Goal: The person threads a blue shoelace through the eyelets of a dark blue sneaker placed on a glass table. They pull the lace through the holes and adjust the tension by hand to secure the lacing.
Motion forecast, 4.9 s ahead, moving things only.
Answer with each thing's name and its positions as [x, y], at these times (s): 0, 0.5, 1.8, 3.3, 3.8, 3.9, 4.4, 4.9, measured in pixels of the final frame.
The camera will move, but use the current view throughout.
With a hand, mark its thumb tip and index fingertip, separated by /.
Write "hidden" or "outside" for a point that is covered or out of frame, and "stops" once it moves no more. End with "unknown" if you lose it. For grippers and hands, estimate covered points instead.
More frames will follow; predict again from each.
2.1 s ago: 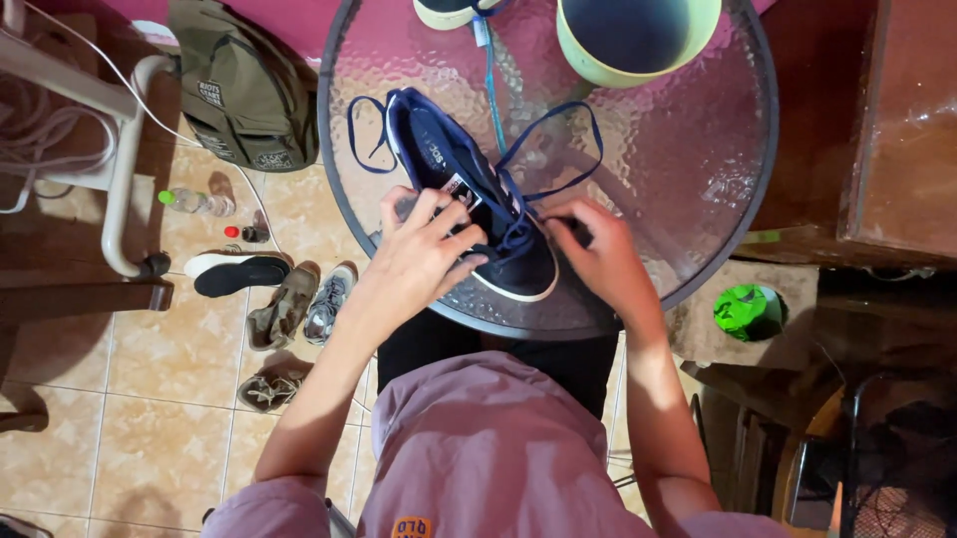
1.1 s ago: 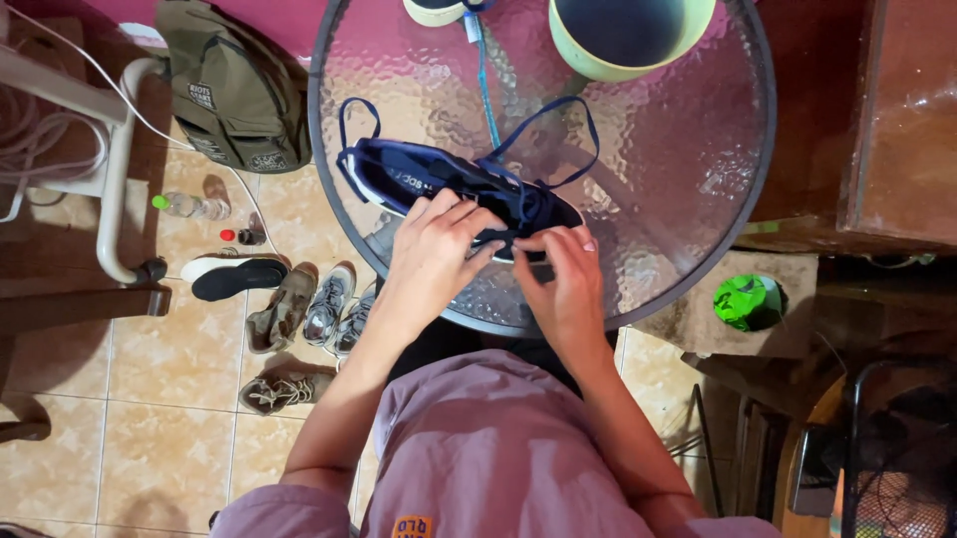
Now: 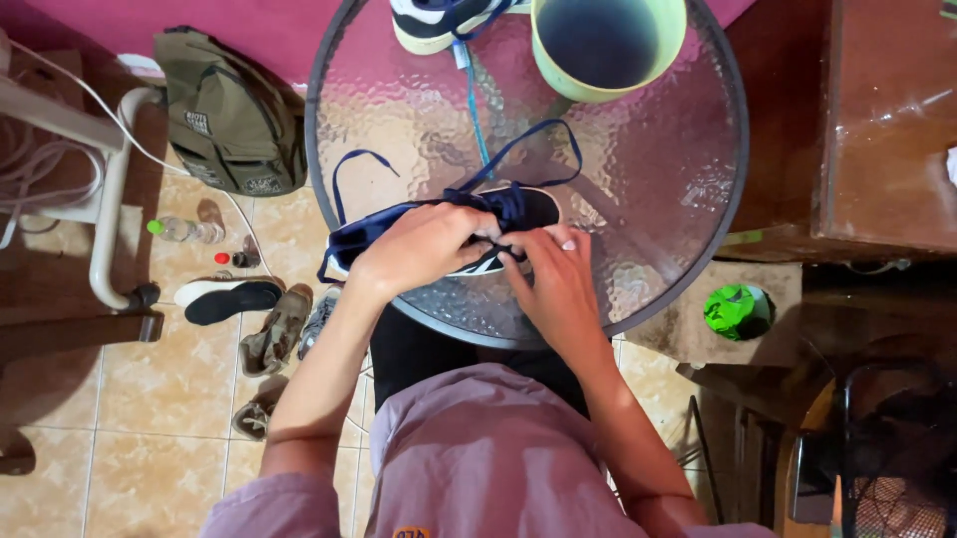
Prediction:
dark blue sneaker with white stripes: [446, 227] [443, 233] [425, 237] [434, 241] [431, 238] stops
dark blue shoelace: [501, 187] [513, 202] [500, 202] [488, 208] [433, 273] [424, 285] [503, 279] [491, 245]
left hand: [486, 246]/[489, 244] [485, 250]/[492, 242] [474, 247]/[475, 237] [474, 245]/[443, 245] [427, 320]/[390, 316] [406, 324]/[377, 329] [564, 421]/[543, 442] [565, 349]/[559, 348]
right hand: [503, 255]/[502, 239] [566, 218]/[562, 196] [486, 224]/[485, 222] [502, 244]/[501, 208] [504, 243]/[503, 205] [507, 243]/[502, 210] [527, 246]/[519, 250] [524, 269]/[507, 258]

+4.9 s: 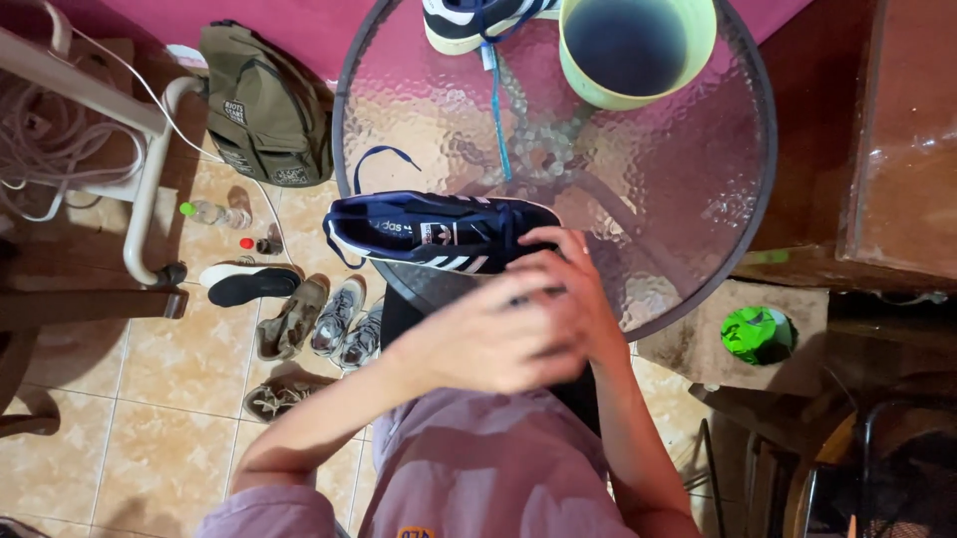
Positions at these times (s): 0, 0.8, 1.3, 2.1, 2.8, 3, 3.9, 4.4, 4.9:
dark blue shoelace: [507, 239] [507, 250] [505, 239] [502, 244] [513, 245] [510, 247] [512, 242] [507, 241] [339, 194]
left hand: [572, 347]/[567, 347] [439, 235]/[421, 230] [437, 245]/[423, 236] [448, 255]/[439, 231] [362, 212]/[345, 191] [401, 210]/[420, 201] [436, 203]/[450, 176] [389, 214]/[386, 197] [109, 109]/[109, 107]
right hand: [539, 268]/[522, 256] [514, 258]/[512, 252] [506, 261]/[506, 239] [524, 256]/[518, 247] [539, 251]/[521, 245] [538, 249]/[521, 243] [515, 249]/[508, 237] stops

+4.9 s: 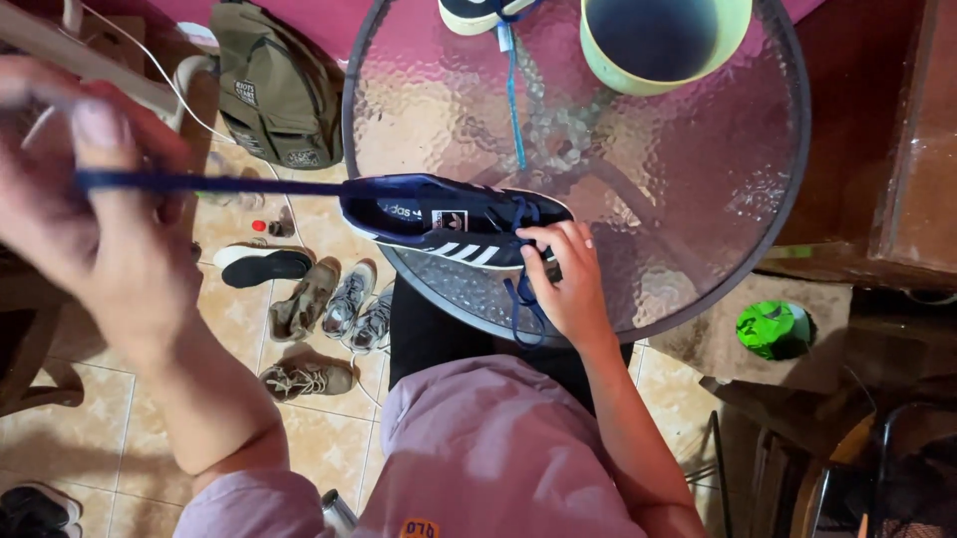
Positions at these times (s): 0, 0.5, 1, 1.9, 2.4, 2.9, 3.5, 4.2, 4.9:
dark blue sneaker with white stripes: [456, 221] [461, 224] [461, 224] [463, 226] [458, 222] [458, 216] [457, 222] [462, 201] [456, 186]
dark blue shoelace: [344, 190] [452, 187] [499, 187] [515, 215] [461, 159] [468, 168] [498, 187] [489, 168] [463, 144]
left hand: [96, 105]/[99, 103] [382, 83]/[414, 96] [404, 35]/outside [494, 233]/[485, 221] [190, 20]/[171, 34] [64, 50]/[52, 7] [467, 218]/[469, 207] [419, 166]/[410, 158] [297, 63]/[277, 66]
right hand: [528, 247]/[521, 237] [530, 248]/[524, 238] [538, 245]/[529, 237] [515, 252]/[527, 217] [525, 253]/[533, 232] [559, 239]/[558, 224] [552, 245]/[542, 228] [531, 249]/[538, 253] [514, 254]/[534, 246]

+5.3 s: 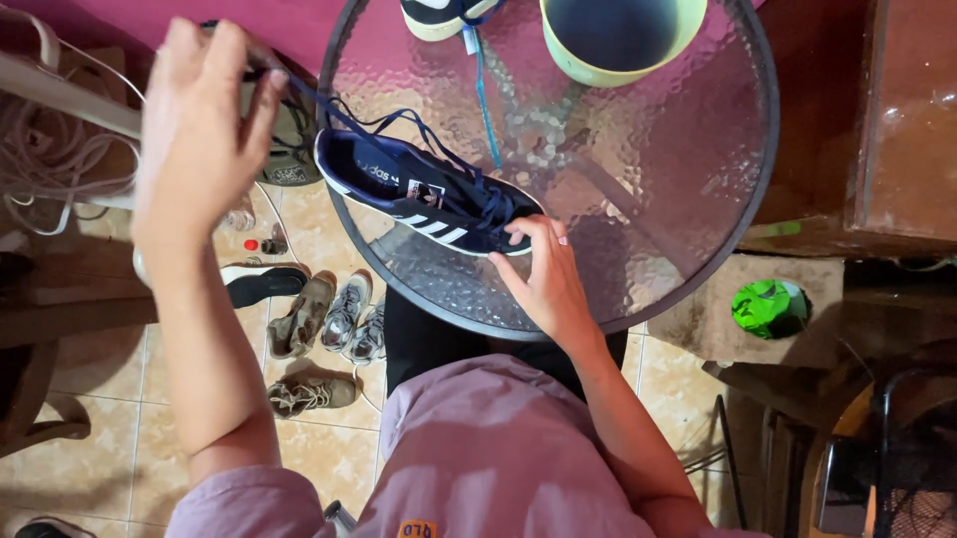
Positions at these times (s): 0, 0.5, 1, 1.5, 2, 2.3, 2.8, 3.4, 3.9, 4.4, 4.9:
dark blue shoelace: [426, 142] [423, 146] [426, 146] [428, 141] [428, 136] [439, 130] [484, 117] [470, 101] [491, 140] [554, 169] [515, 119]
left hand: [276, 78]/[250, 83] [303, 112]/[286, 104] [324, 135]/[314, 131] [343, 119]/[337, 119] [364, 86]/[363, 87] [404, 70]/[391, 74] [430, 57]/[430, 55] [447, 102]/[439, 65] outside [463, 118]/[512, 117] [511, 107]/[518, 76]
right hand: [494, 258]/[508, 238] [477, 236]/[485, 216] [500, 238]/[494, 223] [479, 174]/[485, 172] [478, 154]/[490, 149] [496, 139]/[499, 130] [617, 84]/[630, 57] [522, 130]/[521, 143] [678, 115]/[710, 91] [632, 156]/[641, 133] [526, 101]/[533, 81]

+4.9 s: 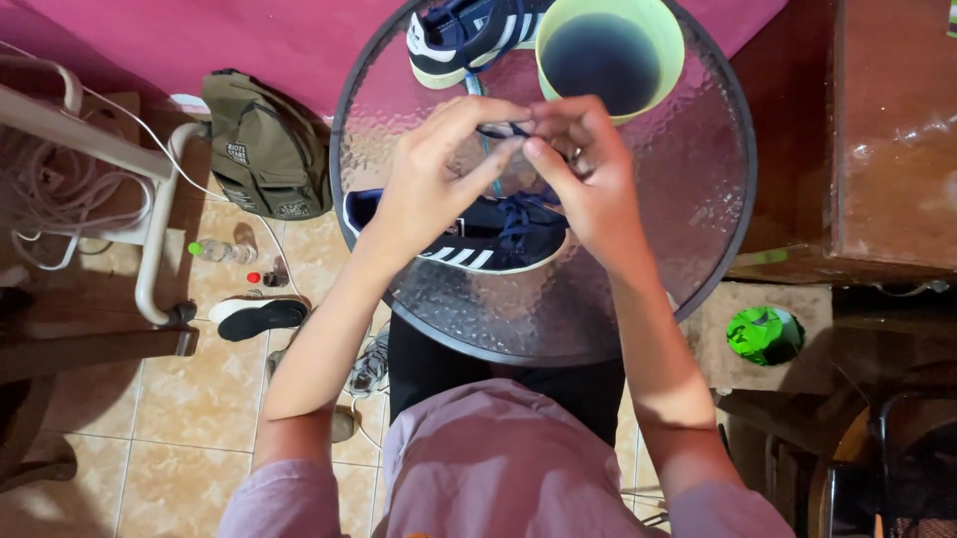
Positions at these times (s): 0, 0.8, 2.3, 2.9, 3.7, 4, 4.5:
dark blue shoelace: [523, 157] [496, 146] [495, 145] [501, 147] [499, 150] [434, 194] [513, 193]
left hand: [520, 147]/[527, 121] [465, 235]/[470, 222] [485, 223]/[471, 226] [443, 224]/[438, 224] [439, 213]/[440, 219] [239, 231]/[246, 239] [476, 218]/[458, 213]
right hand: [532, 142]/[538, 124] [498, 198]/[500, 196] [492, 216]/[496, 204] [498, 197]/[503, 196] [495, 193]/[507, 197] [497, 191]/[513, 189] [527, 165]/[516, 147]

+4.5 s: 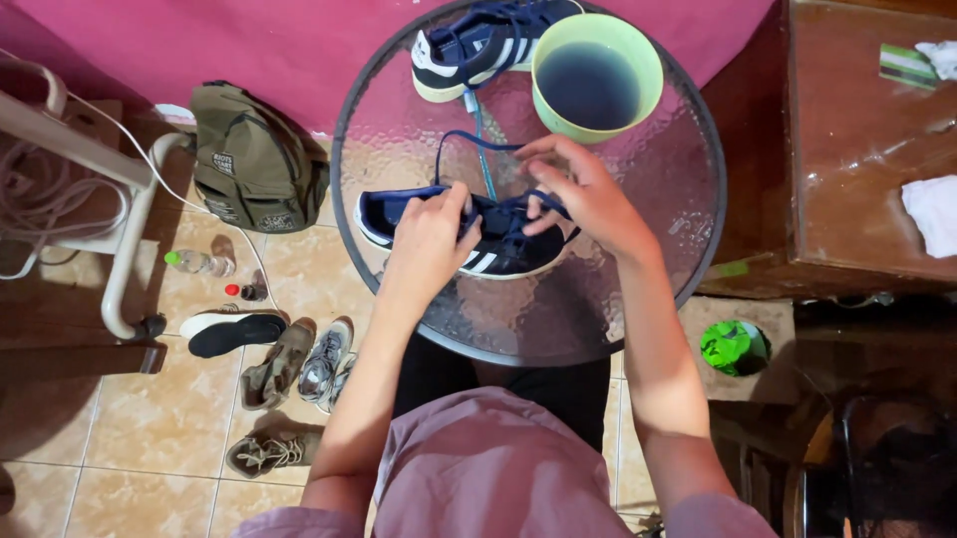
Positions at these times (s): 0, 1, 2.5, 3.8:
dark blue sneaker with white stripes: [471, 233] [450, 238] [459, 235] [460, 239]
dark blue shoelace: [516, 194] [494, 186] [456, 202] [533, 201]
left hand: [480, 218]/[464, 213] [441, 208]/[435, 221] [208, 173]/[217, 173] [487, 124]/[462, 122]
right hand: [532, 168]/[520, 152] [518, 178]/[512, 161] [486, 269]/[497, 210] [626, 158]/[639, 146]

